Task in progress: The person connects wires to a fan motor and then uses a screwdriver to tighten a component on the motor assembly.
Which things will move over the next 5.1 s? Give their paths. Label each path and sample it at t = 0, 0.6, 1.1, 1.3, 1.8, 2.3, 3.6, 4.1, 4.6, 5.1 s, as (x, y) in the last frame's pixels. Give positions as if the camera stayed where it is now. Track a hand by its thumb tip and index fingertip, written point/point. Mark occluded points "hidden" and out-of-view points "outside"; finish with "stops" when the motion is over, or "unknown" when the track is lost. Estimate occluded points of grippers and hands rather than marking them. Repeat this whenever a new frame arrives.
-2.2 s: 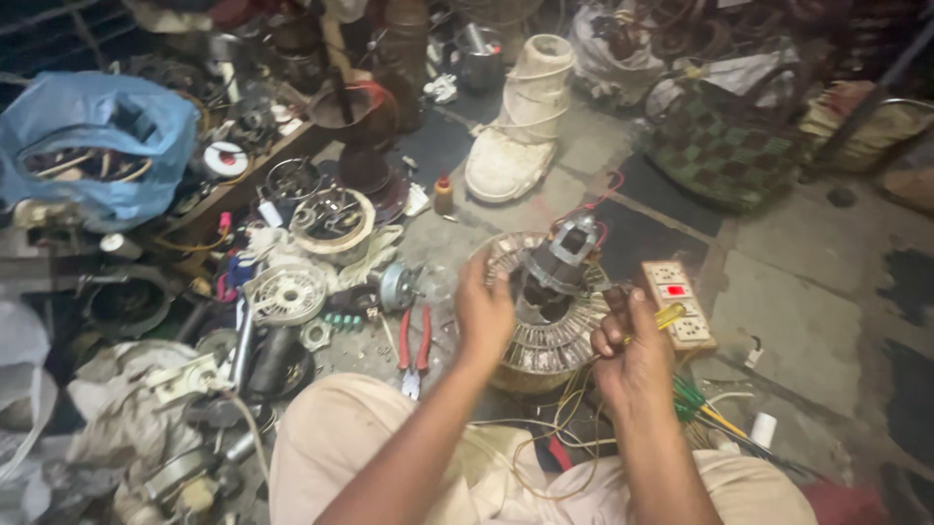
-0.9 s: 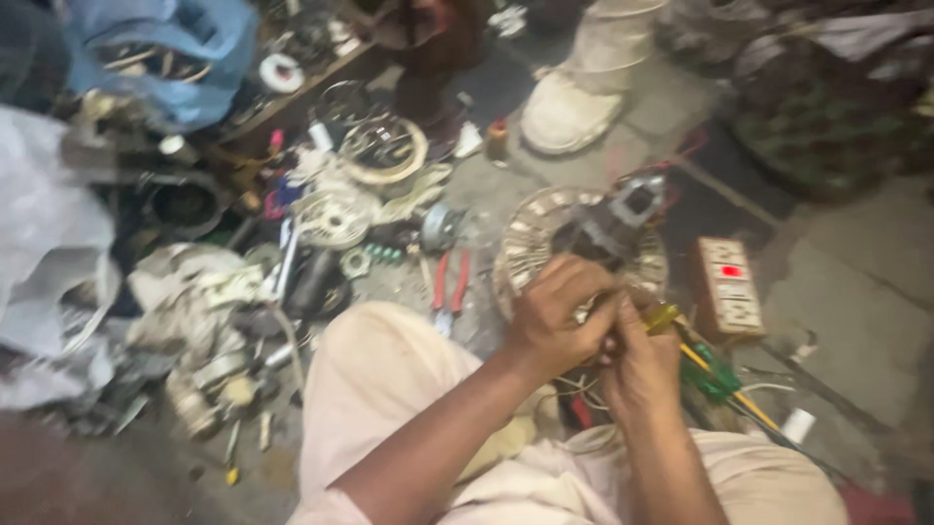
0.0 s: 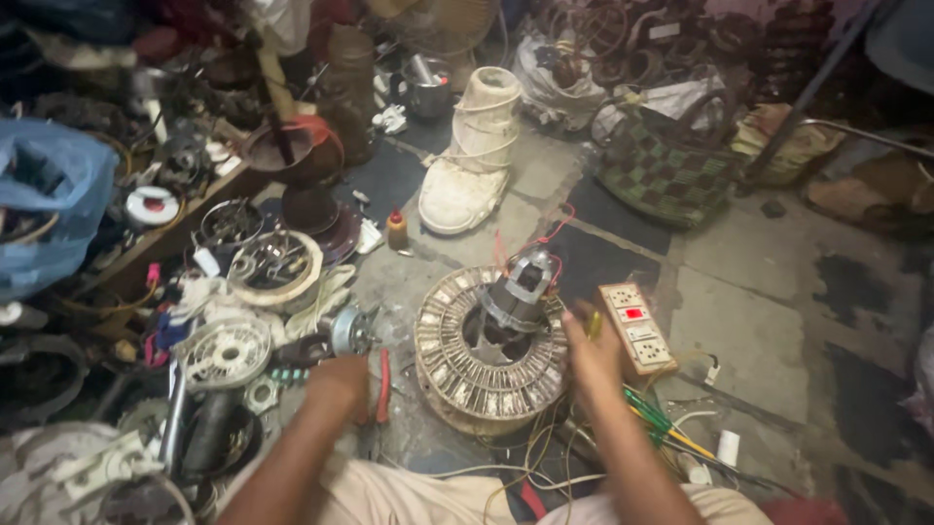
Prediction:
small metal motor with red wires: (517, 299) (545, 270) (515, 309) (527, 314) (508, 295) (521, 293) (541, 299) stops
yellow-handled screwdriver: (593, 324) (608, 324) (562, 342) (557, 336) (547, 323) (552, 325) (596, 322) (568, 313) (592, 301) (583, 308)
left hand: (363, 409)/(356, 392) (558, 300)/(509, 259) (481, 293)/(501, 282) (497, 305)/(509, 285) (483, 295)/(481, 261) (521, 286)/(500, 267) (536, 302)/(517, 292) (524, 301)/(522, 283) (524, 301)/(520, 275) (520, 305)/(544, 266)
right hand: (567, 319)/(575, 306) (586, 320)/(592, 305) (534, 359)/(539, 311) (520, 373)/(534, 332) (508, 343)/(538, 300) (538, 337)/(551, 307) (571, 299)/(584, 289) (549, 300)/(550, 293) (563, 280)/(569, 278) (558, 303)/(560, 290)

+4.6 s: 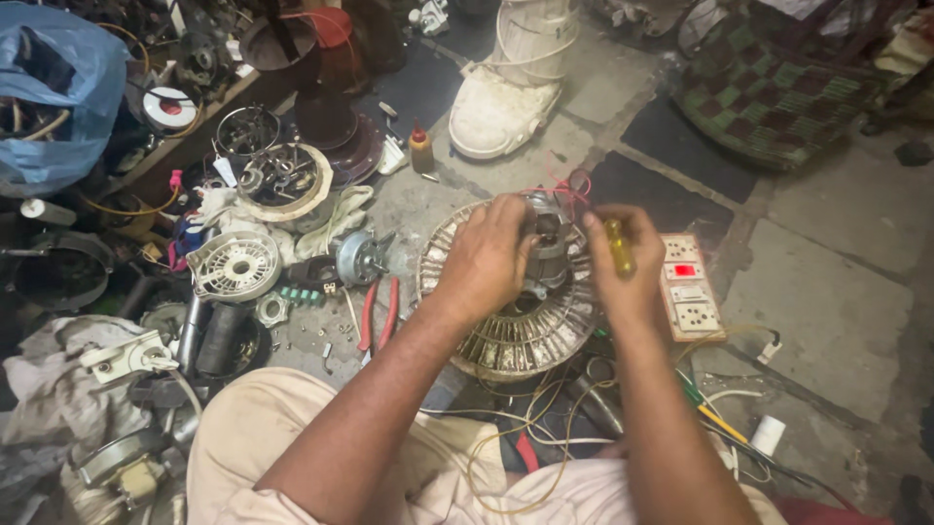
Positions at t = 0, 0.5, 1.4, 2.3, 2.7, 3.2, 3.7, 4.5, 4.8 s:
small metal motor with red wires: (543, 245) (545, 245) (543, 236) (540, 233) (543, 231) (540, 226) (544, 231) (534, 241) (536, 242)
yellow-handled screwdriver: (619, 248) (612, 255) (554, 311) (542, 312) (549, 316) (538, 315) (559, 314) (585, 229) (590, 227)
left hand: (530, 241)/(528, 209) (524, 245)/(559, 199) (531, 237)/(542, 201) (532, 238)/(540, 204) (529, 240)/(540, 204) (530, 240)/(539, 204) stops
right hand: (586, 219)/(596, 216) (580, 245)/(587, 231) (537, 277)/(557, 269) (525, 287)/(539, 277) (535, 285)/(545, 278) (530, 287)/(531, 270) (546, 275)/(546, 257) (543, 236)/(563, 224) (556, 236)/(562, 230)

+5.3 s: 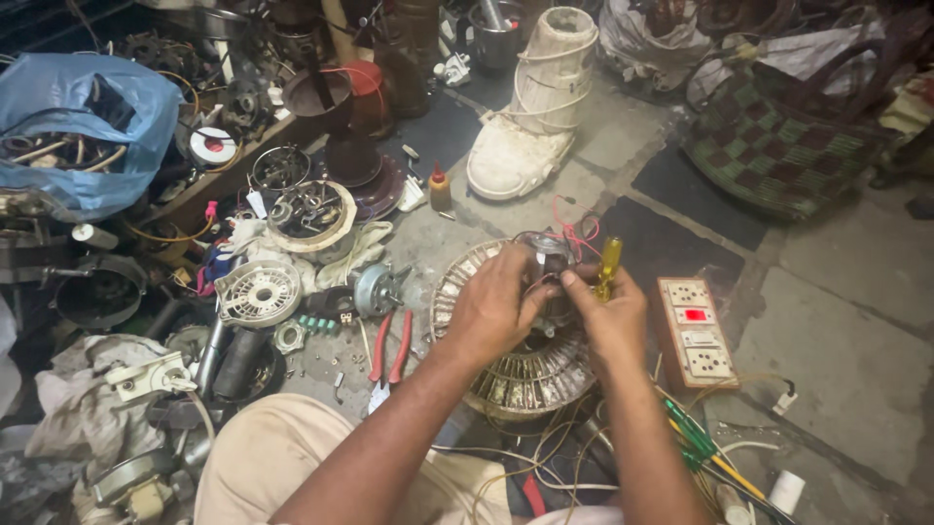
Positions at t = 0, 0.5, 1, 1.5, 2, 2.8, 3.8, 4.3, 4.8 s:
small metal motor with red wires: (547, 277) (546, 291) (540, 294) (534, 292) (528, 290) (519, 290) (538, 291) (523, 294) (528, 286)
yellow-handled screwdriver: (607, 268) (599, 267) (593, 271) (595, 270) (564, 294) (575, 297) (569, 308) (552, 309) (584, 336)
left hand: (544, 284)/(535, 255) (527, 283)/(523, 270) (520, 288)/(517, 272) (512, 287)/(510, 274) (507, 274)/(499, 262) (502, 286)/(505, 272) (491, 364)/(502, 349) (301, 366)/(307, 357) (529, 330)/(488, 256)
right hand: (568, 278)/(578, 271) (559, 280)/(569, 273) (552, 285)/(567, 279) (558, 285)/(570, 272) (536, 303)/(571, 286) (540, 293)/(547, 290) (561, 318)/(576, 285) (540, 321)/(552, 289) (567, 343)/(586, 315)

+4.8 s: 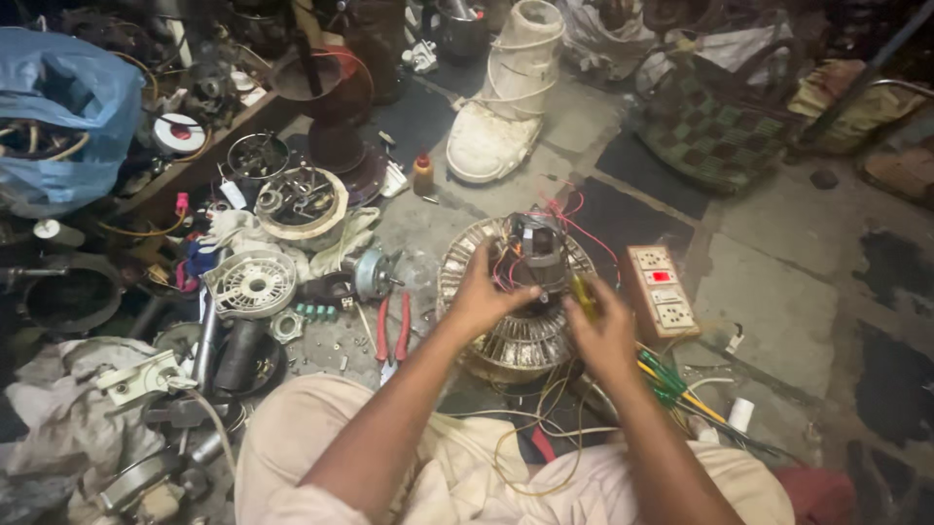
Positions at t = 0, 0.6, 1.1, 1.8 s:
yellow-handled screwdriver: (584, 298) (611, 316) (608, 312) (594, 298)
left hand: (538, 295)/(494, 232) (504, 206)/(529, 226) (501, 232)/(506, 244) (527, 249)/(513, 252)
right hand: (570, 305)/(584, 280) (601, 322)/(614, 307) (600, 319)/(619, 305) (558, 312)/(591, 270)

